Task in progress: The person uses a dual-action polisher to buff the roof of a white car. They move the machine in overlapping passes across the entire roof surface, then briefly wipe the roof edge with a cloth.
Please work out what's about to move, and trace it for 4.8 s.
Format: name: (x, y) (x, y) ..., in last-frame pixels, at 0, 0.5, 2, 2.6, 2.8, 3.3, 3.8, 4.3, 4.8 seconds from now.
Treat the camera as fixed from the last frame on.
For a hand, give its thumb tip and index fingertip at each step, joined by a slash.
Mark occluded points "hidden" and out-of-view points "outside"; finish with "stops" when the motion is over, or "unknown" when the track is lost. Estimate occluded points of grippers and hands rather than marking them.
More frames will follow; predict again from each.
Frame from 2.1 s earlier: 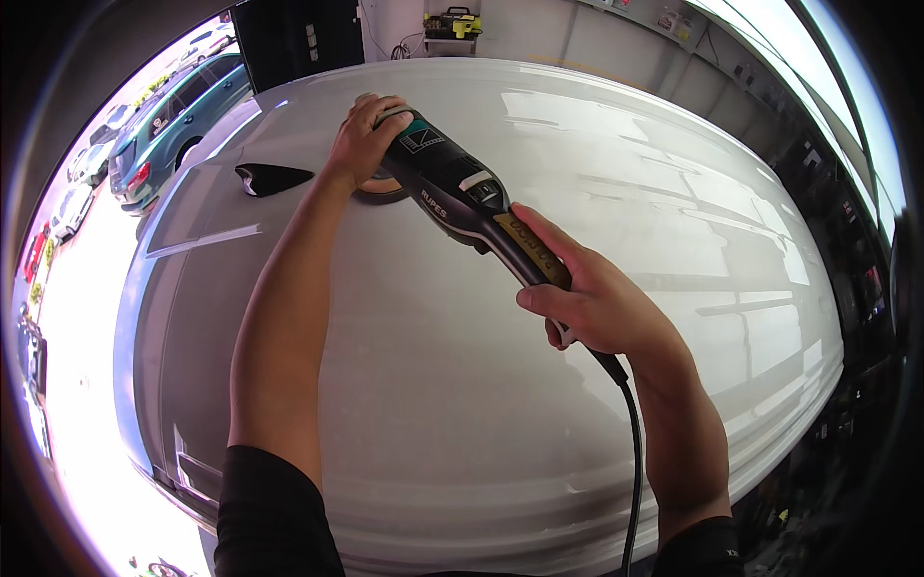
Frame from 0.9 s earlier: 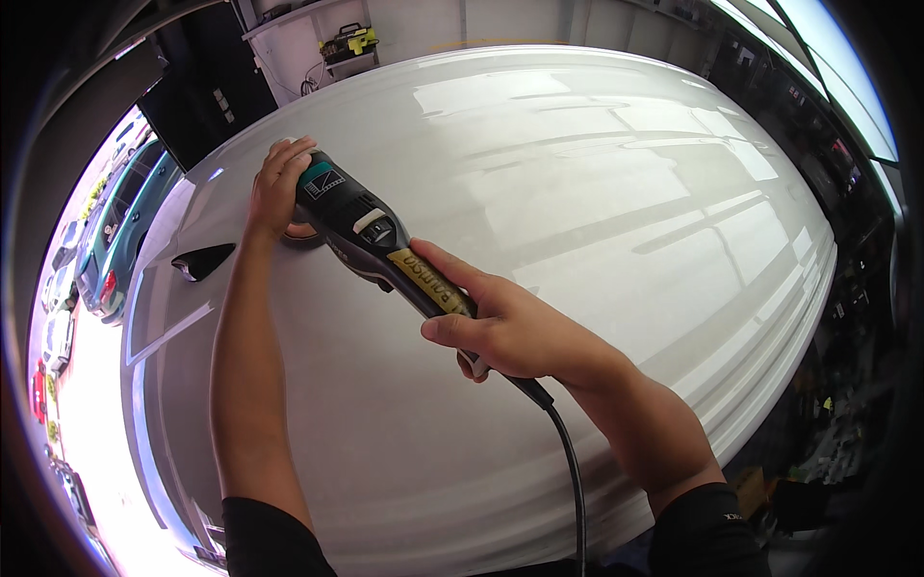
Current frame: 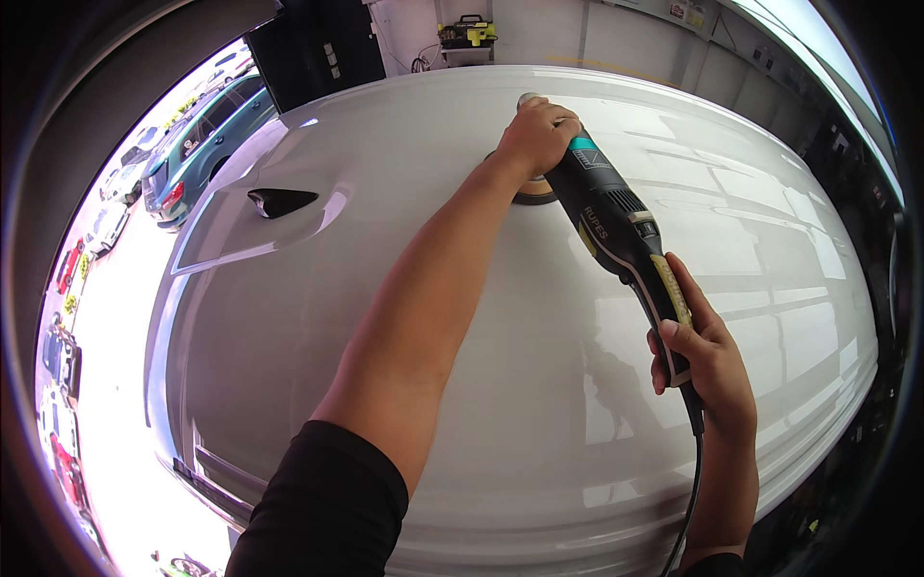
black Rupes dual-action polisher: (606, 213) (407, 212) (651, 213) (395, 211) (433, 200) (622, 194) (443, 165) (497, 156) (387, 163)
left hand: (573, 123)/(574, 119) (363, 137)/(372, 126) (600, 122)/(593, 111) (343, 142)/(353, 134) (378, 132)/(385, 125) (579, 115)/(572, 109) (392, 111)/(398, 107) (451, 86)/(452, 87) (342, 112)/(352, 108)
right hand: (658, 325)/(663, 264) (461, 321)/(469, 245) (722, 306)/(705, 262) (453, 296)/(459, 240) (503, 293)/(504, 241) (699, 311)/(699, 250) (511, 234)/(507, 199) (574, 209)/(560, 190) (453, 218)/(453, 187)

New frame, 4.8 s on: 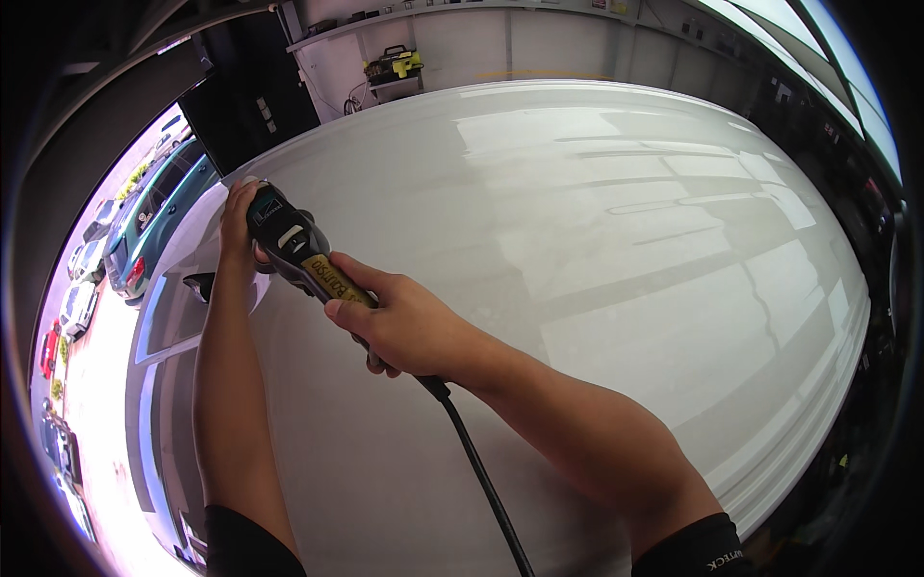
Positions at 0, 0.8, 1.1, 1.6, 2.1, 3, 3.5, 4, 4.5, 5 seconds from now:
black Rupes dual-action polisher: (289, 239) (493, 197) (323, 224) (454, 192) (580, 167) (327, 218) (456, 198) (497, 191) (343, 236) (595, 207)
left hand: (248, 188)/(259, 179) (436, 122)/(431, 124) (277, 171)/(286, 166) (388, 128)/(391, 127) (520, 93)/(515, 99) (282, 162)/(287, 157) (392, 129)/(401, 126) (439, 118)/(442, 114) (283, 173)/(291, 163) (526, 113)/(496, 96)
right hand: (335, 306)/(344, 261) (578, 256)/(561, 228) (381, 290)/(386, 254) (555, 259)/(537, 227) (673, 215)/(649, 200) (385, 277)/(386, 245) (549, 264)/(535, 236) (588, 249)/(571, 223) (411, 305)/(413, 267) (685, 298)/(669, 263)

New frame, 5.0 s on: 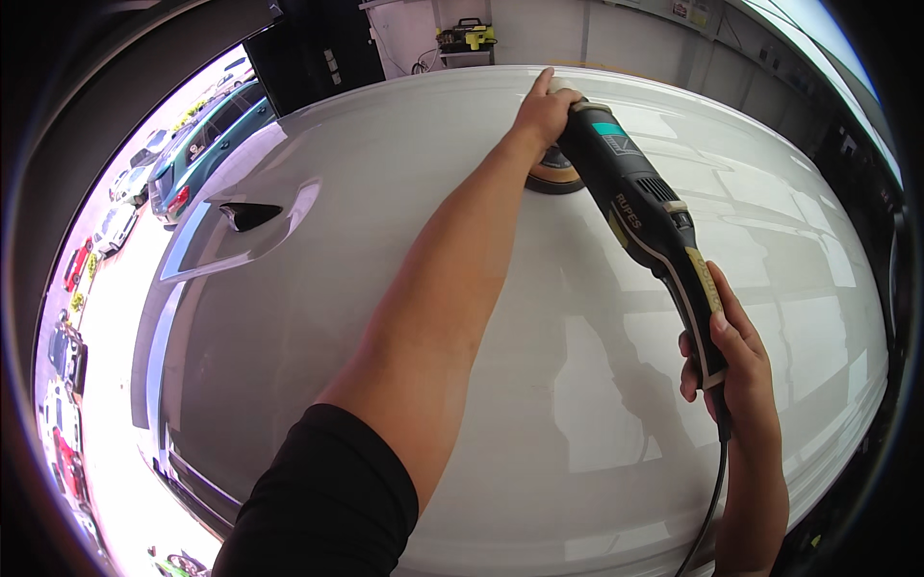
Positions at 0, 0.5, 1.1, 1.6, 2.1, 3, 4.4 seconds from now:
black Rupes dual-action polisher: (635, 199) (555, 218) (368, 236) (643, 257) (449, 236) (485, 315) (472, 357)
left hand: (579, 92)/(552, 73) (497, 97)/(491, 84) (318, 139)/(329, 129) (594, 122)/(577, 103) (401, 117)/(410, 113) (427, 144)/(436, 136) (404, 164)/(420, 160)
right hand: (712, 311)/(702, 272) (635, 366)/(626, 309) (417, 411)/(452, 320) (709, 431)/(710, 376) (521, 420)/(535, 347) (564, 518)/(571, 442) (541, 555)/(557, 480)

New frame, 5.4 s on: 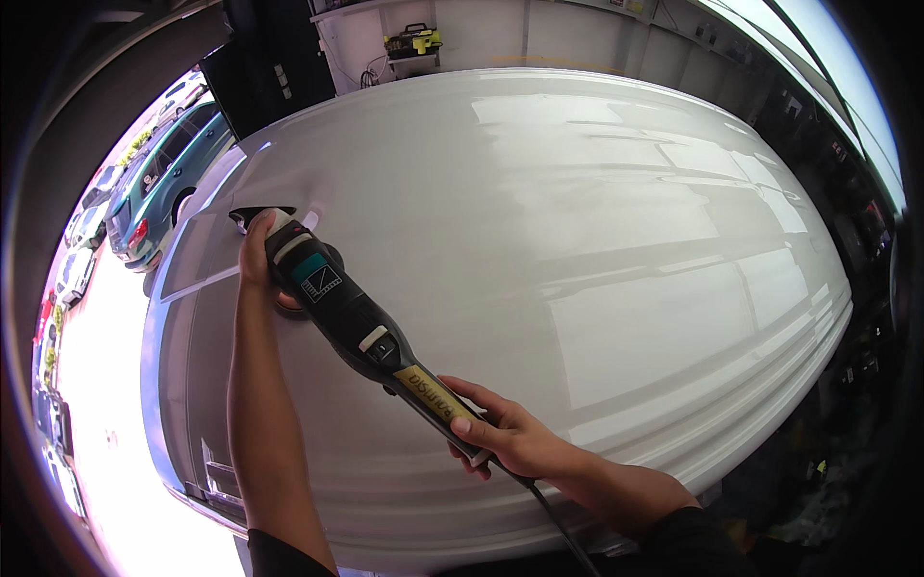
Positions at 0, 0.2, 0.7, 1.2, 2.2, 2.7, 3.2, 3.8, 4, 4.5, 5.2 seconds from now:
black Rupes dual-action polisher: (349, 316) (391, 306) (630, 301) (468, 309) (632, 345) (378, 370) (485, 367) (598, 343) (461, 338) (480, 332) (545, 318)
left hand: (271, 215)/(283, 209) (304, 194)/(315, 189) (578, 168)/(567, 163) (380, 181)/(384, 176) (570, 206)/(566, 192) (285, 251)/(297, 236) (385, 234)/(388, 215) (527, 205)/(518, 190) (366, 214)/(372, 199) (380, 210)/(386, 196) (467, 188)/(465, 175)
right hand: (451, 420)/(438, 383) (497, 423)/(483, 381) (672, 450)/(682, 391) (546, 445)/(551, 376) (684, 478)/(687, 421) (473, 503)/(467, 436) (578, 507)/(571, 445) (664, 483)/(646, 435) (547, 471)/(535, 418) (571, 459)/(559, 413) (626, 443)/(607, 400)

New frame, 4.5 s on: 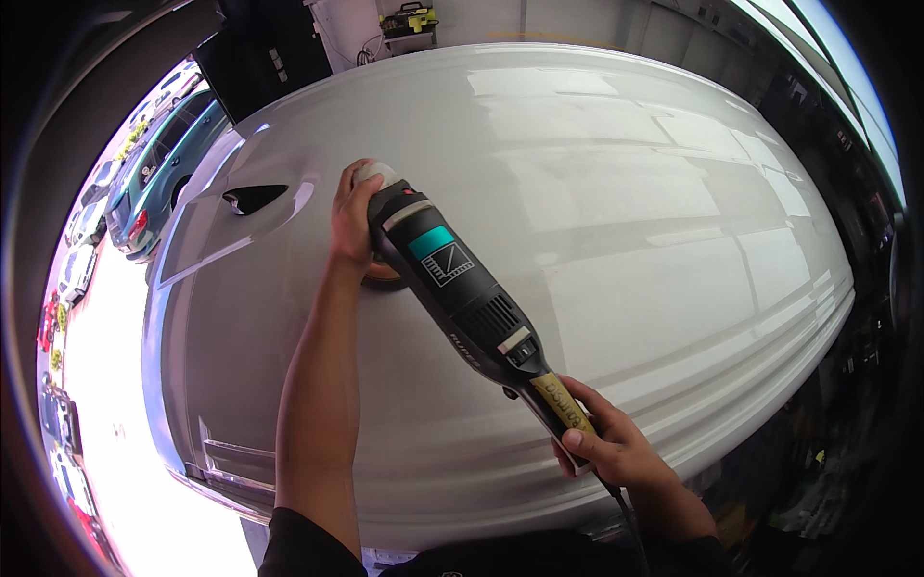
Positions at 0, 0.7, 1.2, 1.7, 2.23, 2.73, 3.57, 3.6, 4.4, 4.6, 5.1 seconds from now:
black Rupes dual-action polisher: (471, 297) (537, 283) (380, 323) (561, 250) (438, 236) (445, 206) (443, 177) (427, 183) (536, 279) (555, 262) (333, 271)
left hand: (371, 177)/(378, 163) (459, 153)/(458, 140) (279, 215)/(287, 196) (489, 125)/(485, 116) (351, 140)/(355, 131) (363, 115)/(369, 107) (369, 98)/(371, 95) (345, 106)/(349, 103) (463, 152)/(453, 140) (481, 136)/(471, 126) (253, 191)/(260, 176)
right hand: (563, 432)/(553, 383) (620, 418)/(603, 372) (476, 431)/(471, 386) (637, 377)/(628, 335) (529, 334)/(514, 300) (532, 287)/(522, 260) (528, 242)/(516, 227) (506, 245)/(493, 229) (621, 403)/(609, 366) (602, 408)/(621, 358) (412, 388)/(417, 315)

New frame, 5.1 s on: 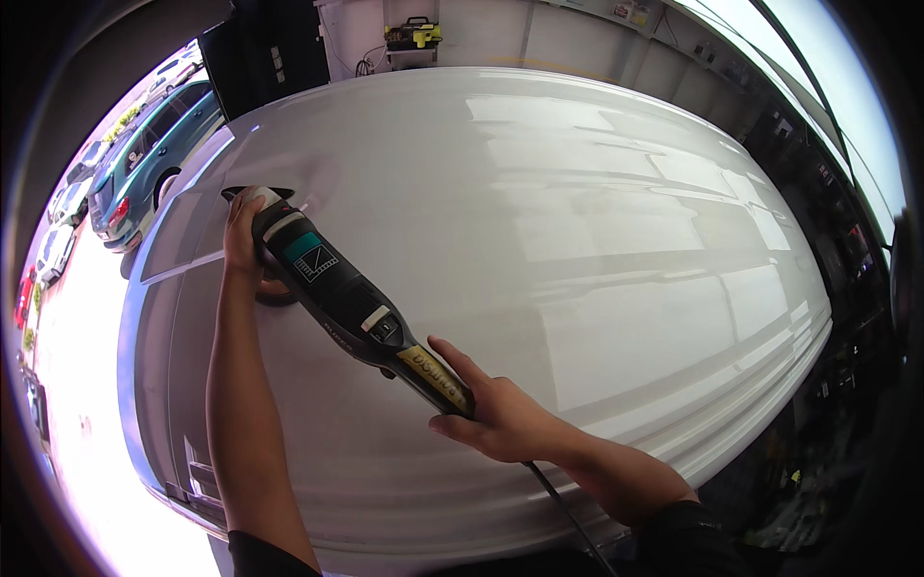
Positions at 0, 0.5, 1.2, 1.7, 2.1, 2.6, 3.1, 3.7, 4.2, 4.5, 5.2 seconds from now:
black Rupes dual-action polisher: (346, 297) (572, 272) (353, 314) (581, 291) (586, 287) (356, 381) (621, 360) (409, 315) (247, 345) (349, 305) (183, 347)
left hand: (256, 199)/(263, 184) (508, 148)/(492, 137) (254, 214)/(260, 199) (509, 159)/(506, 153) (516, 155)/(507, 150) (242, 264)/(251, 248) (562, 213)/(549, 200) (311, 203)/(316, 193) (174, 268)/(184, 254) (271, 200)/(278, 188) (129, 285)/(138, 279)
right hand: (439, 424)/(438, 349) (620, 399)/(633, 339) (448, 420)/(448, 353) (630, 415)/(634, 362) (631, 406)/(635, 358) (459, 493)/(454, 422) (660, 474)/(667, 426) (500, 436)/(499, 379) (326, 447)/(331, 383) (442, 423)/(464, 363) (225, 416)/(229, 367)

